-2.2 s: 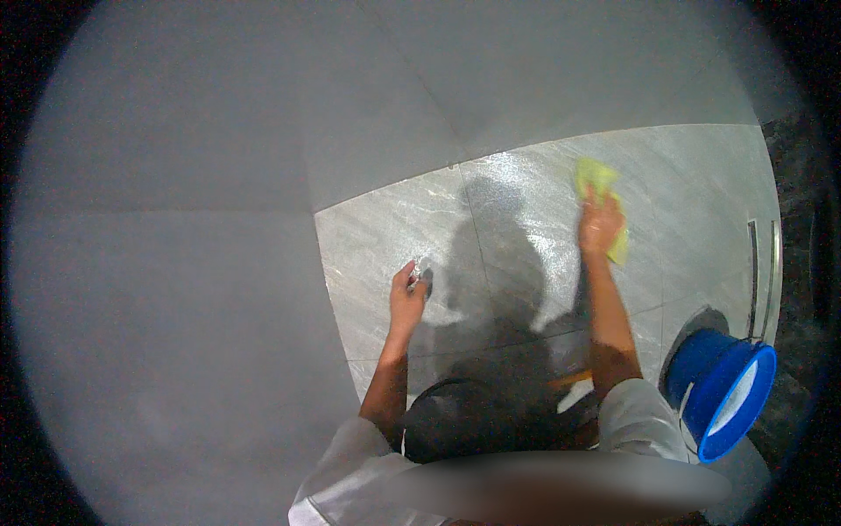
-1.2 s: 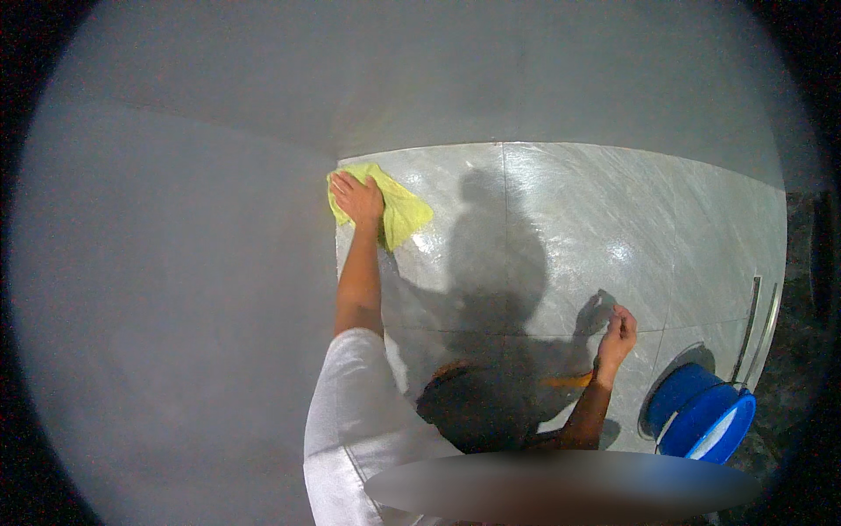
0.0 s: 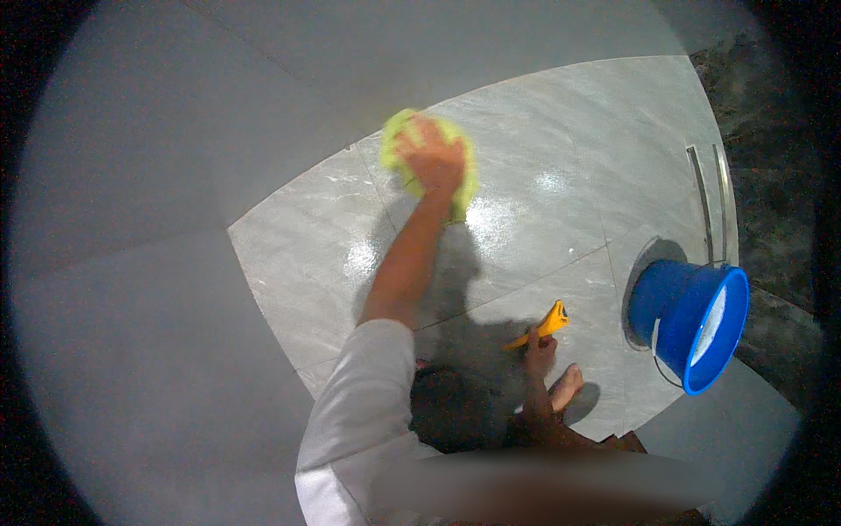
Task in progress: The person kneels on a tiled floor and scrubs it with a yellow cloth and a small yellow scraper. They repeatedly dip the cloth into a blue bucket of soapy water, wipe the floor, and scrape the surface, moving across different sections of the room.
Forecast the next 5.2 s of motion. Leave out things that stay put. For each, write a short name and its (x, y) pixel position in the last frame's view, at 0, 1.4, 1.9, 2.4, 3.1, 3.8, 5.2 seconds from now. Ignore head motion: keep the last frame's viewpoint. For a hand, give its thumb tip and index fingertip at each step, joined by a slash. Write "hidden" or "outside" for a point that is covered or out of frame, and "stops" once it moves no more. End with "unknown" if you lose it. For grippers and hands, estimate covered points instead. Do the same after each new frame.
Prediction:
yellow cloth: (430, 160) (326, 247) (470, 202) (360, 318) (542, 242) (603, 233) (525, 229)
small yellow scraper: (544, 326) (387, 163) (546, 232) (629, 266) (616, 260) (422, 177) (413, 180)
left hand: (456, 144)/(430, 122) (324, 224)/(294, 211) (485, 214)/(484, 187) (384, 338)/(381, 313) (544, 253)/(545, 224) (449, 181)/(447, 177) (438, 197)/(430, 191)
right hand: (535, 328)/(541, 337) (412, 177)/(415, 152) (563, 244)/(582, 227) (623, 273)/(640, 263) (576, 271)/(603, 259) (586, 238)/(595, 226) (515, 243)/(521, 224)

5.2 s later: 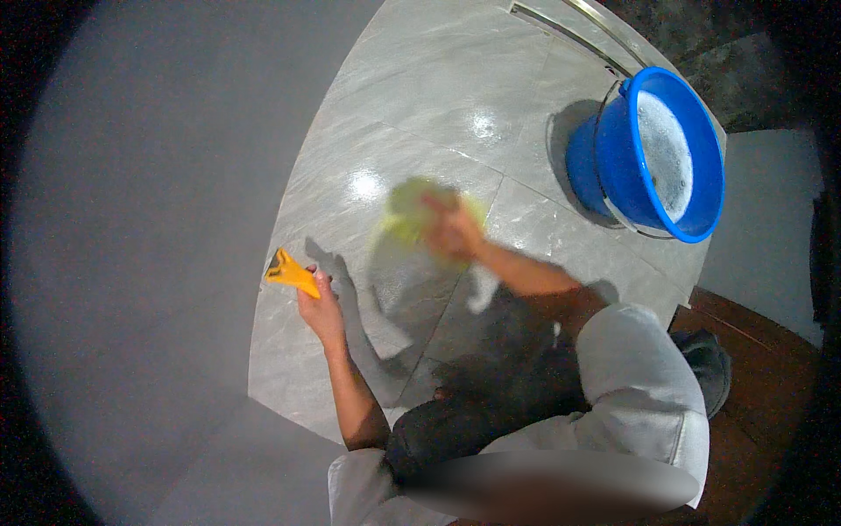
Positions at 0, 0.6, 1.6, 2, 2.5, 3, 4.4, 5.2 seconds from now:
yellow cloth: (427, 218) (358, 333) (305, 218) (515, 71) (405, 199) (386, 208) (351, 124) (372, 98)
small yellow scraper: (296, 276) (285, 297) (296, 304) (298, 270) (415, 96) (449, 123) (552, 98) (553, 114)
left hand: (321, 273)/(317, 270) (306, 291)/(305, 286) (308, 300)/(316, 291) (305, 266)/(321, 262) (417, 111)/(410, 133) (414, 217)/(385, 176) (371, 125)/(343, 113) (396, 100)/(390, 73)
right hand: (429, 237)/(420, 218) (352, 333)/(347, 322) (308, 242)/(300, 235) (500, 68)/(508, 64) (431, 103)/(415, 112) (451, 141)/(449, 119) (551, 115)/(561, 103) (551, 129)/(562, 118)

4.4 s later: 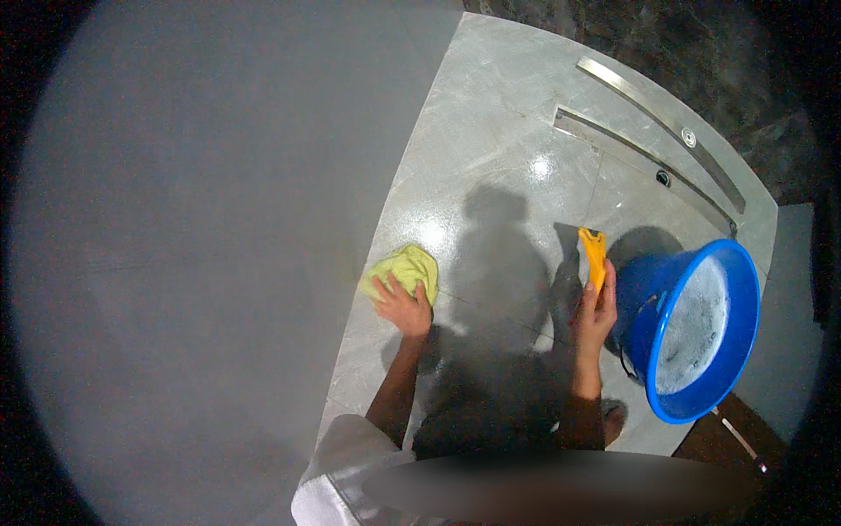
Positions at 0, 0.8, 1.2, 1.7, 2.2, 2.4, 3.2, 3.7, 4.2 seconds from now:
yellow cloth: (403, 275) (420, 257) (503, 176) (417, 193) (578, 182) (449, 210) (482, 300) (465, 303) (455, 272)
small yellow scraper: (595, 260) (594, 280) (600, 286) (584, 284) (586, 291) (582, 295) (462, 192) (453, 137) (481, 148)
left hand: (422, 275)/(395, 262) (444, 254)/(436, 230) (529, 194)/(521, 165) (432, 181)/(402, 169) (568, 187)/(583, 167) (451, 216)/(446, 190) (505, 316)/(508, 290) (509, 310)/(501, 278) (467, 277)/(454, 248)
right hand: (591, 285)/(605, 263) (588, 301)/(603, 281) (593, 308)/(614, 287) (579, 311)/(595, 291) (577, 320)/(593, 298) (576, 321)/(589, 302) (463, 198)/(469, 178) (447, 151)/(459, 135) (482, 156)/(491, 139)

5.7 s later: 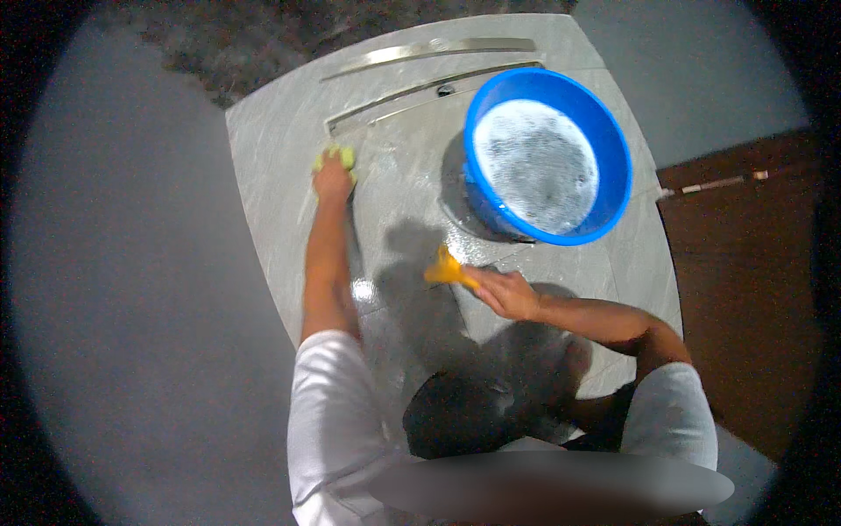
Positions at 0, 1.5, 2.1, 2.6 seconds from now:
yellow cloth: (335, 162) (509, 175) (525, 220) (435, 242)
small yellow scraper: (452, 271) (495, 314) stops
blue bucket: (544, 158) (483, 160) (407, 212) (407, 212)
left hand: (347, 170)/(337, 152) (439, 197)/(404, 146) (351, 240)/(306, 218) (406, 241)/(378, 170)
right hand: (476, 296)/(466, 271) (526, 204)/(496, 185) (460, 180)/(457, 151) (430, 238)/(420, 227)

